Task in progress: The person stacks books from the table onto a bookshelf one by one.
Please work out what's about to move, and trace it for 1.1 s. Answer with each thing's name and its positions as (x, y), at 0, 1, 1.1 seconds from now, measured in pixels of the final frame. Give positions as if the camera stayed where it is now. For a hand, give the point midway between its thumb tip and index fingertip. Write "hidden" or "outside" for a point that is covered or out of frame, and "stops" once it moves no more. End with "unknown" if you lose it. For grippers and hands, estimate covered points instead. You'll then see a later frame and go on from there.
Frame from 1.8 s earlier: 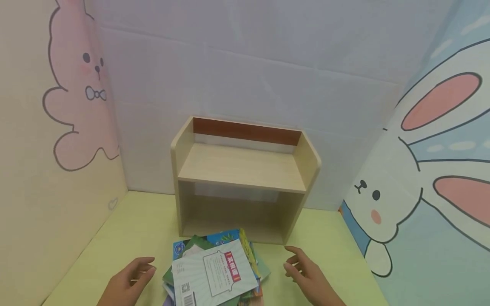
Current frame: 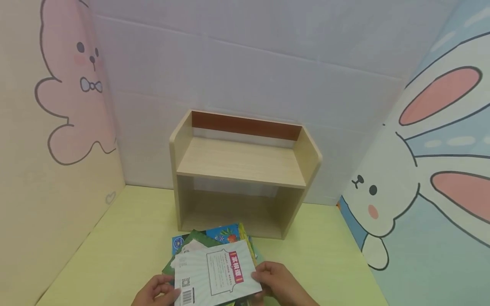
white booklet with red label: (216, 275) (231, 259) (233, 255)
left hand: (178, 285) (189, 259) (190, 256)
right hand: (251, 276) (269, 262) (271, 258)

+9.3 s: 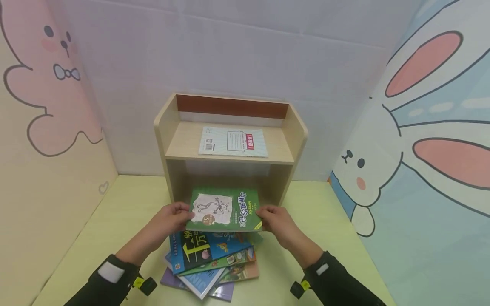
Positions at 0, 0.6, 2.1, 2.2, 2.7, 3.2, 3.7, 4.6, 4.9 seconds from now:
dark green Wimpy Kid book: (224, 209) (225, 182) (226, 187) (226, 189) (227, 190) stops
left hand: (192, 213) (198, 183) (201, 194) (200, 196) (203, 195) (202, 192) (172, 216) (171, 242) (172, 242)
right hand: (254, 213) (254, 187) (251, 192) (250, 194) (251, 195) (250, 194) (255, 219) (245, 238) (244, 239)

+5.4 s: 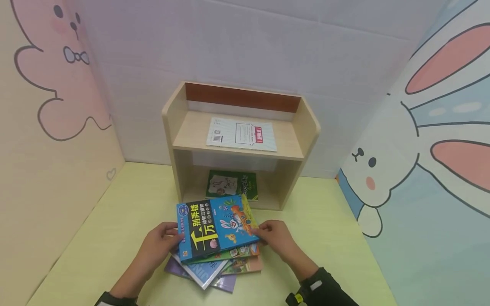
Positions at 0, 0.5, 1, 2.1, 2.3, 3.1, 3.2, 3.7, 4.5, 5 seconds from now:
blue book with rabbit and carrot: (217, 226) (222, 225) (228, 214) (233, 189) (233, 182) (236, 169) (236, 169) (235, 172) (233, 180) (232, 180)
left hand: (180, 230) (184, 226) (186, 214) (195, 185) (197, 178) (201, 162) (201, 161) (204, 167) (205, 182) (207, 182)
right hand: (253, 233) (257, 232) (262, 220) (268, 193) (267, 185) (265, 170) (265, 169) (263, 173) (252, 184) (252, 187)

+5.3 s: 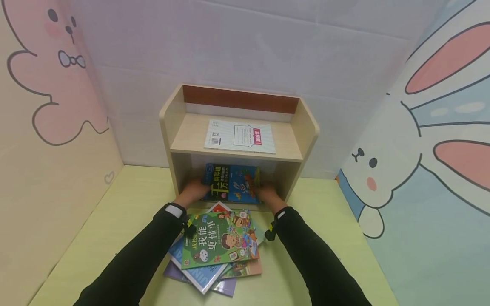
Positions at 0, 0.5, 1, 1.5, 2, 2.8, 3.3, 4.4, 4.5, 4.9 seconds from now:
green book with cartoon children: (220, 239) (220, 239) (220, 239) (220, 239) (220, 237) (219, 239) (225, 229) (233, 196) (233, 195) (233, 183)
left hand: (206, 184) (202, 191) (186, 210) (176, 238) (181, 250) (184, 249) (187, 238) (195, 204) (196, 201) (197, 187)
right hand: (251, 189) (253, 193) (260, 212) (261, 235) (251, 247) (251, 249) (259, 241) (268, 212) (268, 209) (265, 196)

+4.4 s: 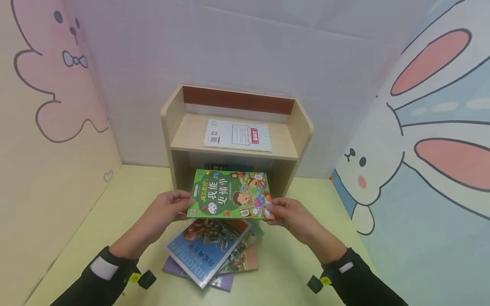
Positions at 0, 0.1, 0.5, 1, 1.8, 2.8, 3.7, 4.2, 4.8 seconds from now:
green book with cartoon children: (230, 193) (230, 191) (231, 181) (231, 171) (230, 169) (229, 179) stops
left hand: (194, 200) (194, 197) (196, 184) (198, 170) (199, 169) (204, 186) (199, 191) (176, 226) (170, 247)
right hand: (264, 208) (264, 206) (261, 194) (259, 181) (255, 179) (252, 185) (253, 193) (257, 218) (253, 224)

